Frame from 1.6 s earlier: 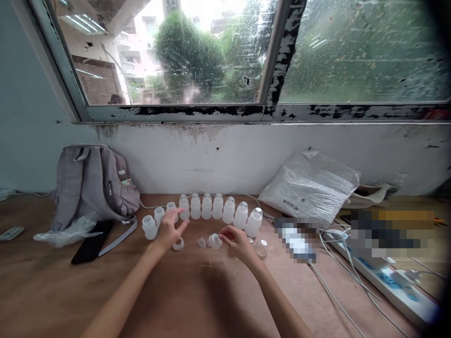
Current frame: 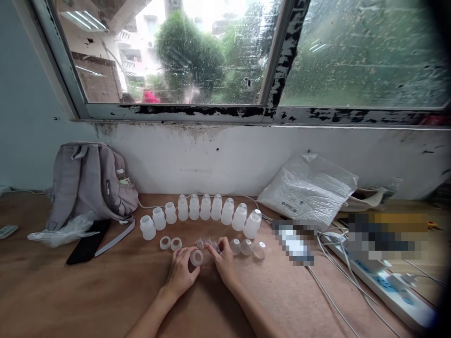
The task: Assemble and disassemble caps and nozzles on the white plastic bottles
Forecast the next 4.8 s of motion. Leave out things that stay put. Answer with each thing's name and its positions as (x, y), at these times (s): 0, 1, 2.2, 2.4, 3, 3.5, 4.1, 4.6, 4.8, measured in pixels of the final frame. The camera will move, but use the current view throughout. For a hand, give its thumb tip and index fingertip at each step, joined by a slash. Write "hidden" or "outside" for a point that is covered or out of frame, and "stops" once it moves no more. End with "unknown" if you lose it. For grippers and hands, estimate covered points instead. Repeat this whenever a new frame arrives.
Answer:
white plastic bottle: (183, 210) (183, 210) (183, 210) (183, 210) (183, 210) (184, 211) (187, 221) (199, 269) (198, 270)
white screw ring: (197, 257) (186, 243) stops
clear dome cap: (183, 199) (183, 199) (183, 199) (183, 199) (183, 199) (182, 199) (183, 213) (200, 256) (201, 255)
white screw ring: (183, 203) (183, 203) (183, 203) (183, 203) (183, 203) (183, 203) (184, 215) (200, 261) (200, 260)
left hand: (198, 264)/(199, 250) (184, 248)/(180, 232) (180, 251)/(187, 240) (180, 250)/(186, 243) (184, 249)/(185, 241) (183, 206)/(179, 197) (188, 217)/(184, 208) (198, 262)/(198, 249) (208, 273)/(201, 252)
right hand: (209, 244)/(216, 247) (221, 245)/(217, 242) (218, 244)/(216, 244) (218, 244)/(215, 244) (219, 244)/(215, 242) (219, 244)/(216, 239) (216, 236)/(213, 233) (197, 263)/(200, 254) (200, 259)/(201, 252)

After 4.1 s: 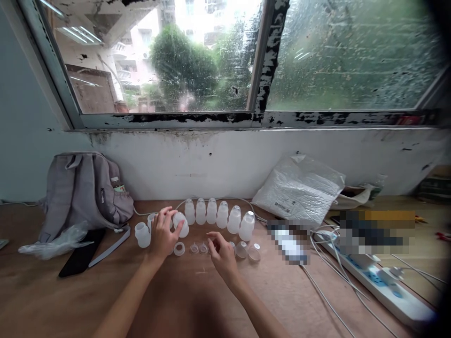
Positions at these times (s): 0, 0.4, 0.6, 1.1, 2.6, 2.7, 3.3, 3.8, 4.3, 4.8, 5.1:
white plastic bottle: (181, 226) (194, 275) (194, 275) (201, 289) (173, 301) (175, 301) (175, 296) (192, 278) (199, 286) (203, 296) (201, 314)
clear dome cap: (177, 218) (194, 261) (196, 260) (205, 260) (252, 247) (257, 252) (259, 266) stops
white screw ring: (178, 221) (194, 266) (196, 265) (204, 271) (183, 273) (183, 272) (181, 269) (197, 264) (208, 272) (212, 280) (211, 283)
clear silicone nozzle: hidden hidden hidden hidden (185, 263) (185, 262) (182, 261) (199, 258) (210, 269) (214, 276) (212, 275)
left hand: (182, 222)/(178, 213) (193, 267)/(192, 254) (203, 278)/(196, 257) (206, 310)/(212, 293) (181, 304)/(185, 278) (184, 301)/(186, 277) (183, 294)/(185, 282) (193, 287)/(190, 262) (201, 296)/(199, 271) (206, 311)/(208, 291) (206, 321)/(210, 306)
right hand: (210, 240)/(207, 237) (191, 268)/(194, 258) (194, 264)/(195, 257) (196, 260)/(203, 265) (251, 238)/(254, 240) (253, 250)/(259, 250) (253, 262)/(258, 256) (212, 262)/(213, 256) (198, 269)/(204, 271) (200, 273)/(210, 281) (200, 278)/(208, 282)

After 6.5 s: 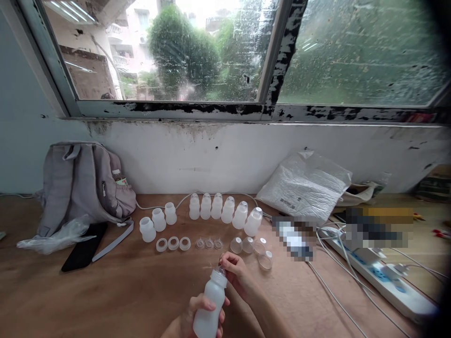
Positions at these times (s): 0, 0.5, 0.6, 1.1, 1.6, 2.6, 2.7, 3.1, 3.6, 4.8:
white plastic bottle: (209, 310) (210, 308) (210, 308) (197, 275) (190, 264) (183, 213) stops
white screw ring: (219, 278) (219, 275) (220, 272) (224, 266) (226, 268) (216, 276) (214, 277) (214, 275) (213, 272) (199, 280)
clear silicone nozzle: (221, 269) (220, 265) (221, 262) (225, 257) (227, 259) (216, 270) (214, 271) (213, 271) (213, 268) (202, 277)
left hand: (212, 303)/(227, 303) (211, 300)/(224, 298) (212, 297)/(224, 294) (204, 282)/(199, 261) (193, 267)/(193, 255) (186, 211)/(183, 206) (185, 210)/(182, 205) (183, 211)/(183, 202) (194, 254)/(197, 243) (198, 290)/(204, 274)
right hand: (222, 261)/(226, 265) (223, 258)/(219, 246) (225, 256)/(221, 243) (229, 251)/(229, 245) (228, 253)/(227, 245) (216, 264)/(214, 258) (214, 267)/(211, 262) (211, 280)/(208, 268) (213, 272)/(213, 269) (210, 283)/(205, 280)

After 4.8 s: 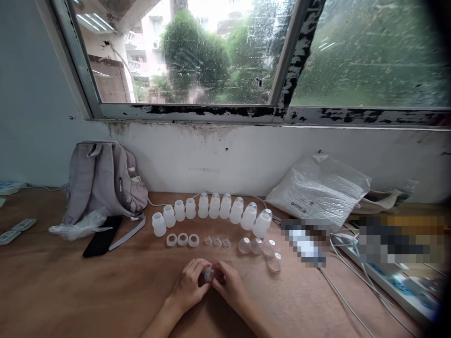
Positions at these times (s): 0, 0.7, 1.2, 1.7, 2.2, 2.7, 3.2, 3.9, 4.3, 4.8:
white plastic bottle: (203, 208) (203, 208) (203, 208) (203, 208) (203, 208) (202, 209) (199, 228) (202, 273) (200, 275) (203, 276)
white screw ring: (208, 274) (199, 266) (169, 253) stops
clear silicone nozzle: (210, 272) (212, 272) (215, 263) (210, 251) stops
clear dome cap: (204, 197) (204, 197) (204, 197) (204, 197) (204, 197) (205, 198) (214, 221) (227, 264) (228, 268) (231, 264)
white screw ring: (204, 201) (204, 201) (204, 201) (204, 201) (204, 201) (204, 202) (209, 223) (219, 266) stops
left hand: (207, 284)/(212, 269) (201, 274)/(202, 259) (173, 256)/(169, 250) (170, 256)/(166, 246) (170, 257)/(168, 244) (173, 250)/(172, 238) (186, 253)/(178, 237) (204, 280)/(203, 262) (203, 286)/(198, 269) (206, 273)/(201, 273)
right hand: (218, 278)/(214, 276) (219, 280)/(210, 269) (219, 272)/(213, 263) (212, 255)/(209, 250) (211, 232)/(209, 223) (204, 205)/(204, 196) (212, 219)/(212, 215) (222, 264)/(220, 257) (222, 268)/(219, 261) (226, 268)/(223, 257)

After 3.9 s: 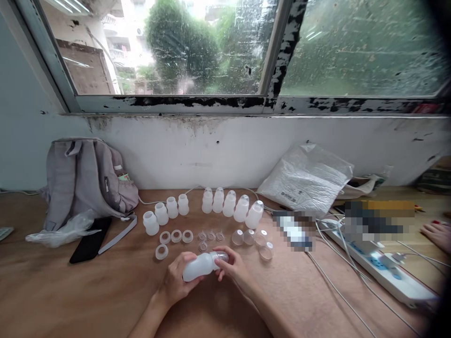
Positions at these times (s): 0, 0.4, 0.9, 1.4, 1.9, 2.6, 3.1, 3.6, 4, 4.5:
white plastic bottle: (197, 268) (195, 270) (198, 271) (197, 264) (194, 262) (197, 264) (211, 279) (204, 275) stops
clear dome cap: (221, 258) (222, 263) (225, 259) (231, 252) (251, 250) (255, 250) stops
white screw ring: (214, 260) (213, 264) (215, 262) (213, 257) (209, 255) (212, 254) (228, 271) (218, 256) (219, 258) (221, 258)
clear silicone nozzle: hidden hidden (222, 259) (219, 254) (215, 253) (219, 251) (235, 266) (223, 250) (225, 253) (228, 253)
left hand: (199, 276)/(197, 258) (198, 282)/(192, 265) (200, 269)/(196, 269) (197, 274)/(193, 258) (193, 271)/(192, 256) (197, 273)/(192, 256) (218, 291)/(214, 272) (199, 263)/(212, 275) (199, 264)/(206, 271) (207, 270)/(207, 275)
right hand: (216, 258)/(214, 251) (216, 262)/(213, 256) (220, 263)/(217, 252) (231, 245)/(228, 245) (249, 250)/(252, 244) (221, 261)/(218, 253) (223, 255)/(230, 270) (222, 259)/(222, 250) (230, 248)/(229, 254) (230, 249)/(230, 252)

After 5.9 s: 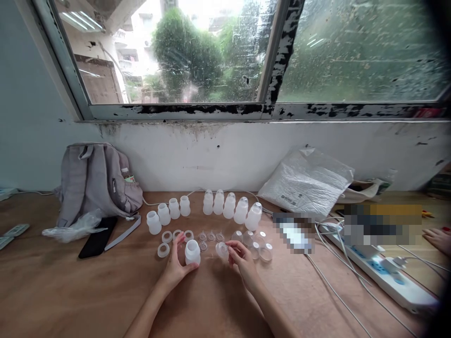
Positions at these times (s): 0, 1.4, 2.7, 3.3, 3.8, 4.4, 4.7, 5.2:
white plastic bottle: (192, 253) (195, 207) stops
white screw ring: (222, 251) (223, 255) (206, 263) (176, 250) stops
clear silicone nozzle: (227, 248) (225, 252) (209, 263) (214, 253) (212, 248) stops
left hand: (197, 263)/(184, 234) (198, 202)/(198, 196) (209, 272)/(210, 254) (179, 255)/(180, 243) (176, 252)/(173, 236) (170, 253)/(171, 242) stops
right hand: (229, 246)/(227, 245) (223, 254)/(222, 252) (214, 264)/(208, 257) (219, 256)/(217, 251) (214, 248)/(212, 244) (218, 252)/(215, 245) (219, 243)/(215, 237) (209, 209)/(209, 192)

